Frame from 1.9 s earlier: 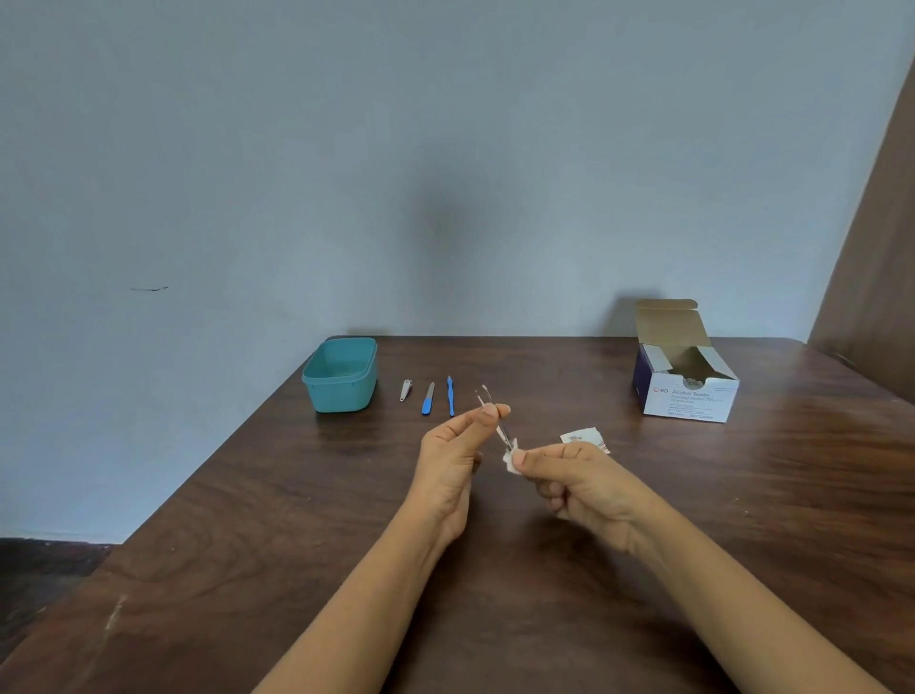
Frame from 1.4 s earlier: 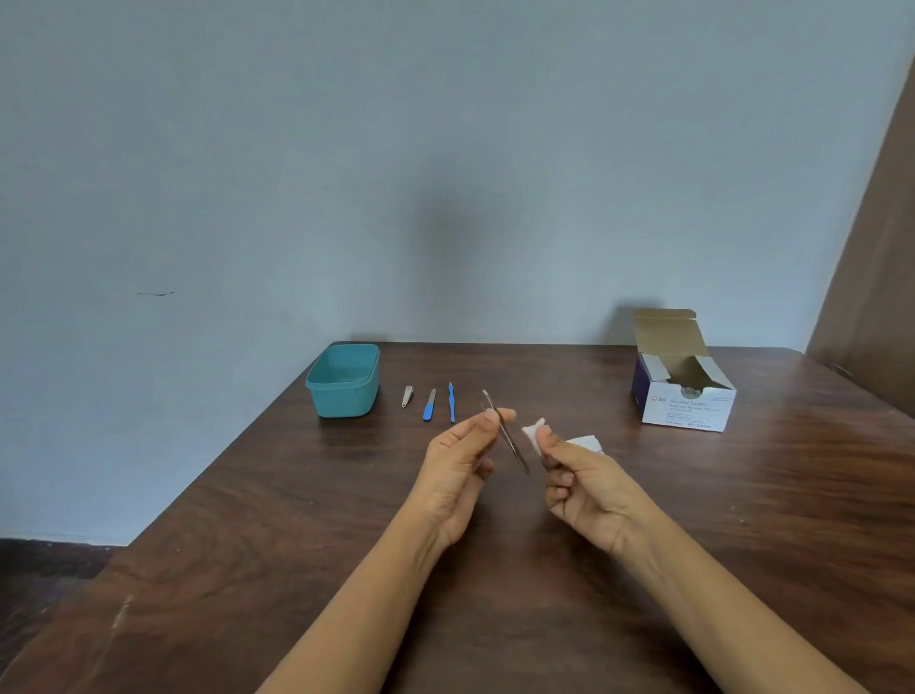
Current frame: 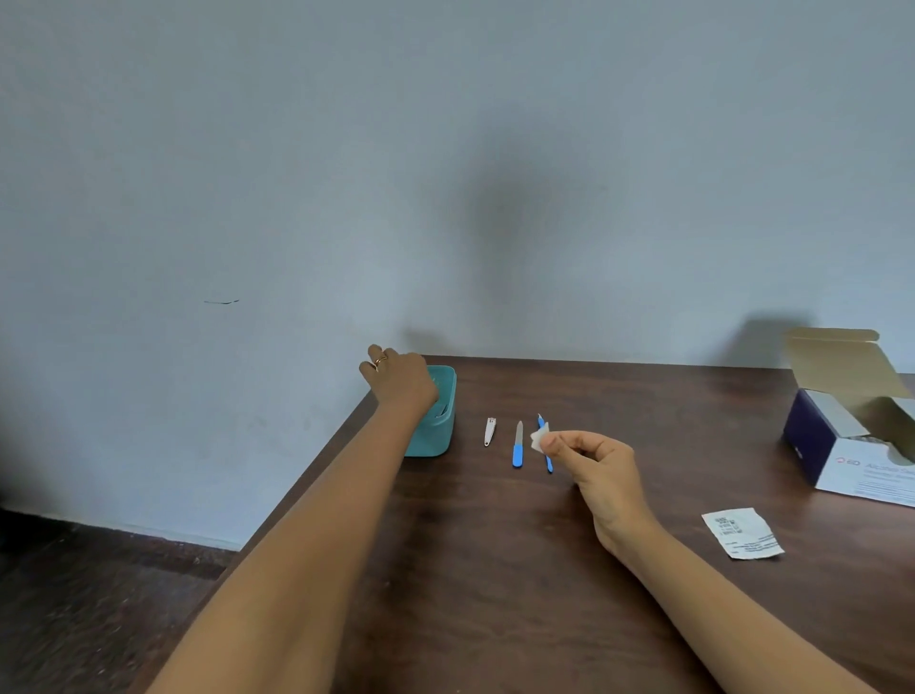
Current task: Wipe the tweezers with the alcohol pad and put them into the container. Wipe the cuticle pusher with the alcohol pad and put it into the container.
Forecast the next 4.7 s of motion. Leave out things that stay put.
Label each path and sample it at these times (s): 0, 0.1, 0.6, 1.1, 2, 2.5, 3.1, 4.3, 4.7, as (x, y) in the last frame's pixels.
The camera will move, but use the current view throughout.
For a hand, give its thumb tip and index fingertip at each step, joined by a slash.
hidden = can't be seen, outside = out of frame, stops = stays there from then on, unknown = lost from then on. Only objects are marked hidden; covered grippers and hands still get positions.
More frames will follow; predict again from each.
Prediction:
white alcohol pad: (539, 439) (538, 439) (537, 440) (607, 415) (625, 415) (674, 468) (716, 492) (728, 502) (729, 499)
blue cuticle pusher: (546, 446) (546, 446) (546, 446) (546, 446) (572, 423) (655, 482) (689, 524) (706, 559) (706, 560)
left hand: (416, 390)/(410, 379) (413, 395)/(409, 381) (416, 394)/(409, 382) (513, 380)/(506, 382) (557, 452)/(547, 448) (624, 529)/(629, 534) (650, 564)/(684, 581) (677, 590)/(697, 595) (674, 589)/(694, 595)
right hand: (541, 434)/(537, 436) (540, 434)/(537, 436) (539, 433)/(536, 434) (598, 416)/(600, 416) (619, 418)/(620, 421) (670, 466)/(671, 479) (717, 495)/(700, 489) (730, 492)/(725, 498) (718, 503)/(709, 497)

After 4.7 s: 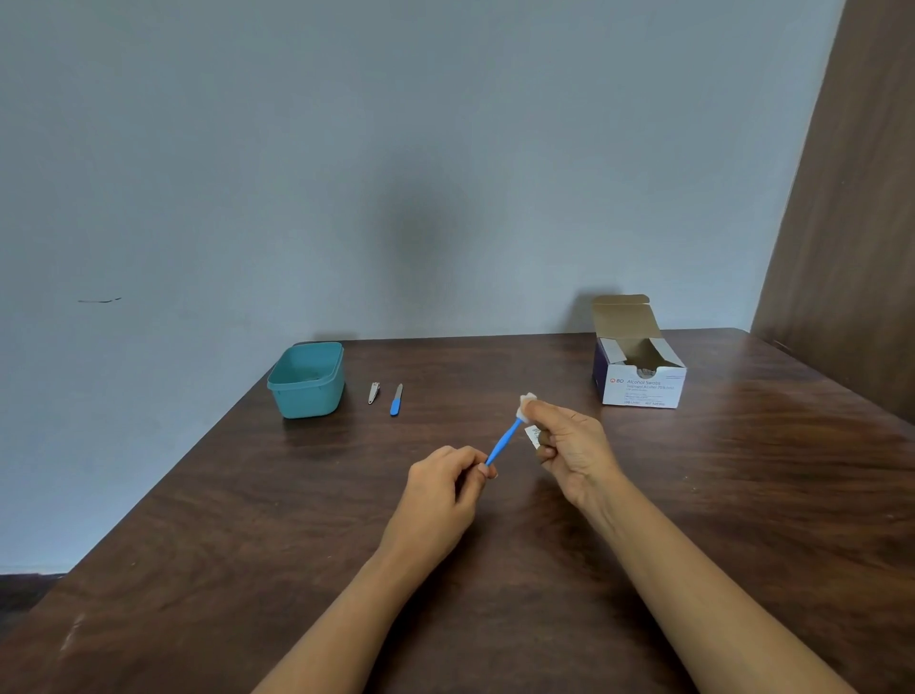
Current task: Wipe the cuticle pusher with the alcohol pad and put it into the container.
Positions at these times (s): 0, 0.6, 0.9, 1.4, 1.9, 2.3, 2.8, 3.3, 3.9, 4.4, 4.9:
white alcohol pad: (526, 405) (530, 399) (526, 399) (524, 395) (526, 394) (527, 395) (530, 397) (528, 392) (539, 390) (519, 398) (510, 407)
right hand: (517, 407)/(517, 408) (523, 401)/(522, 399) (521, 392)/(517, 400) (517, 400)/(514, 394) (523, 393)/(517, 392) (524, 388)/(518, 393) (525, 393)/(521, 395) (528, 395)/(518, 393) (537, 390)/(542, 399) (518, 401)/(516, 402) (510, 403)/(504, 401)

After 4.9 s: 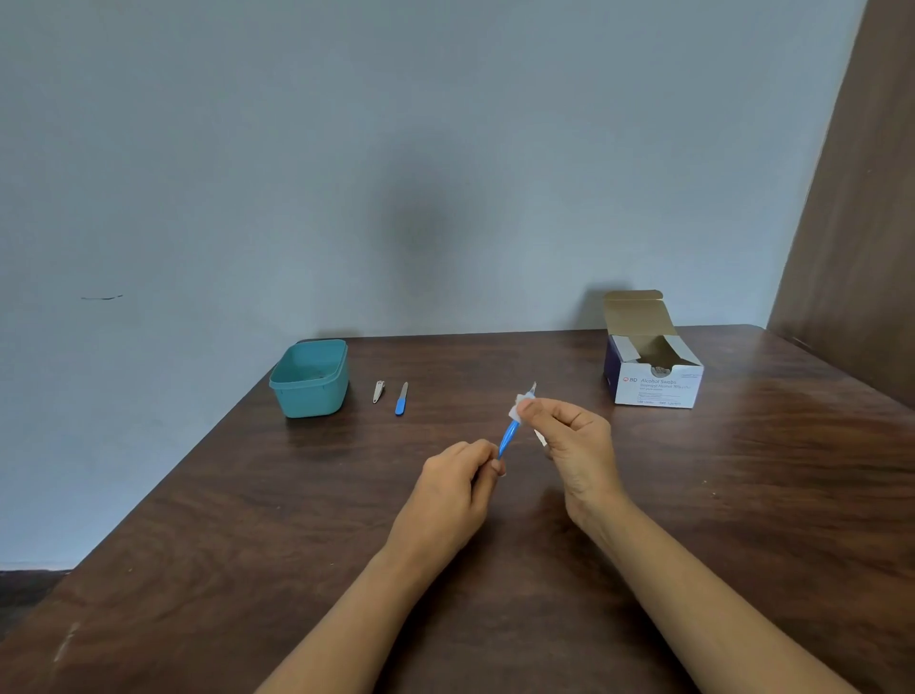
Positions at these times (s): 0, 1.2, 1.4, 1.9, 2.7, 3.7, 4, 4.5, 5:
white alcohol pad: (520, 408) (536, 408) (530, 411) (532, 404) (530, 402) (532, 400) (519, 404) (496, 425) (530, 401)
left hand: (493, 460)/(499, 471) (507, 465)/(521, 480) (502, 467)/(518, 482) (503, 465)/(518, 479) (502, 463)/(515, 478) (499, 464)/(514, 480) (501, 465)/(514, 478) (491, 452)/(501, 469) (510, 457)/(529, 478)
right hand: (520, 404)/(514, 402) (538, 395)/(529, 403) (534, 402)/(517, 402) (528, 393)/(523, 405) (529, 399)/(516, 401) (526, 403)/(512, 402) (508, 410)/(502, 411) (492, 427)/(487, 434) (521, 395)/(510, 401)

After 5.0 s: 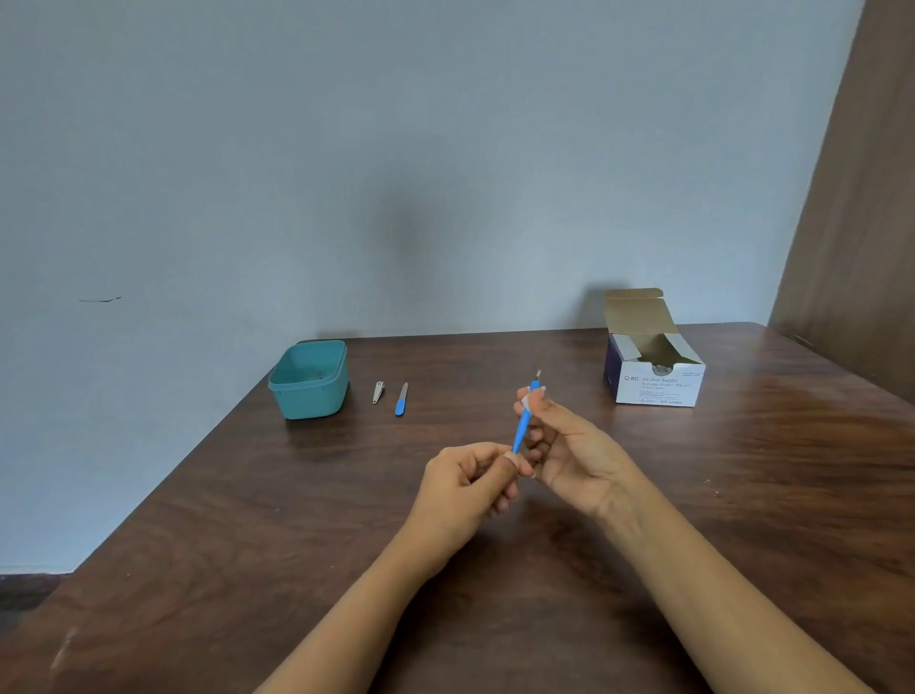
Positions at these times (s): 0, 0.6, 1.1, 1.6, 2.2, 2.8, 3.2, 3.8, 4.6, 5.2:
white alcohol pad: (530, 399) (546, 381) (545, 396) (528, 412) (504, 420) (530, 394) (504, 413) (483, 445) (473, 459) (474, 465)
blue cuticle pusher: (523, 424) (532, 419) (522, 432) (518, 439) (505, 416) (522, 414) (504, 406) (483, 443) (459, 423) (458, 424)
left hand: (511, 457)/(530, 477) (521, 452)/(539, 471) (508, 457)/(513, 469) (507, 465)/(500, 478) (495, 449)/(499, 466) (513, 444)/(532, 456) (502, 434)/(518, 451) (478, 408)/(515, 412) (458, 408)/(464, 400) (451, 404)/(462, 399)
right hand: (521, 393)/(511, 400) (542, 372)/(536, 382) (535, 389)/(531, 396) (519, 407)/(515, 419) (492, 420)/(485, 423) (523, 387)/(504, 395) (492, 411)/(477, 421) (474, 451)/(468, 466) (460, 479)/(472, 476) (465, 488)/(467, 490)

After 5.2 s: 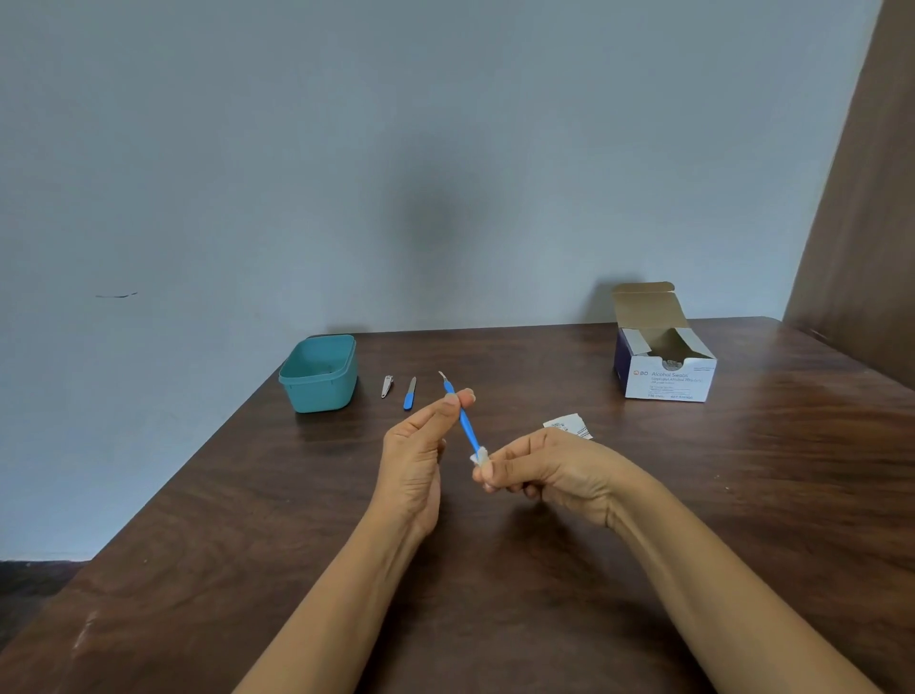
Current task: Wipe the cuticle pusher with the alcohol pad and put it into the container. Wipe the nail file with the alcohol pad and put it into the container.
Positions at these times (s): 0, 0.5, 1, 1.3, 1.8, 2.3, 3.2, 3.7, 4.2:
white alcohol pad: (480, 458) (475, 452) (472, 460) (481, 421) (421, 374) (402, 391) (417, 374) (459, 361) (467, 362)
blue cuticle pusher: (465, 418) (454, 415) (430, 408) (359, 379) (305, 326) (321, 362) (314, 368) stops
left hand: (458, 398)/(469, 393) (450, 397)/(457, 389) (418, 385)/(429, 377) (345, 352)/(348, 348) (307, 298)/(311, 314) (306, 339)/(301, 341) (312, 327)/(312, 323) (416, 391)/(404, 377) (404, 407)/(398, 394)
right hand: (472, 481)/(473, 483) (470, 467)/(471, 475) (467, 476)/(466, 482) (477, 435)/(473, 441) (416, 377)/(415, 382) (399, 390)/(398, 400) (416, 376)/(411, 381) (453, 364)/(454, 361) (457, 370)/(463, 366)

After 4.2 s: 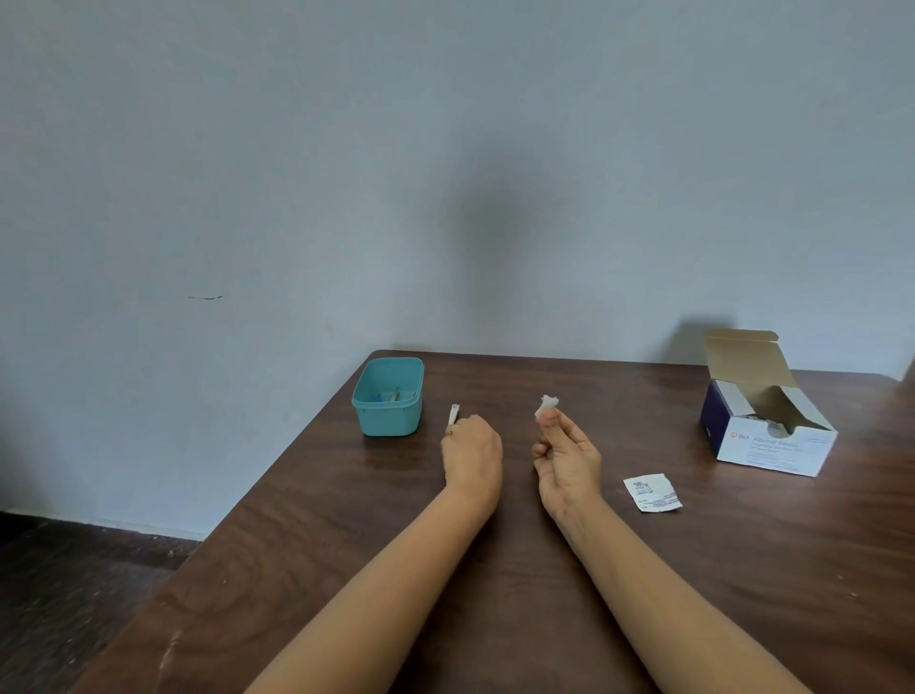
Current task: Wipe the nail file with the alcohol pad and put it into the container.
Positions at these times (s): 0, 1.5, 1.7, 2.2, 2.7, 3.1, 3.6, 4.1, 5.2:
white alcohol pad: (546, 406) (595, 470) (597, 468) (599, 475) (600, 474) (604, 478) (608, 478) (607, 476) (619, 475)
blue-handled nail file: hidden (567, 496) (566, 493) (570, 501) (575, 504) (578, 504) (578, 503) (580, 506) (599, 513)
left hand: (474, 444)/(468, 429) (536, 494)/(552, 502) (536, 493)/(552, 498) (547, 496)/(563, 506) (550, 497)/(568, 506) (554, 502)/(573, 508) (555, 503)/(576, 508) (558, 506)/(573, 510) (583, 519)/(588, 529)
right hand: (536, 413)/(542, 410) (603, 475)/(591, 469) (604, 477)/(593, 468) (592, 483)/(594, 475) (603, 477)/(589, 476) (600, 481)/(592, 480) (606, 470)/(597, 483) (605, 471)/(601, 479) (625, 463)/(613, 486)

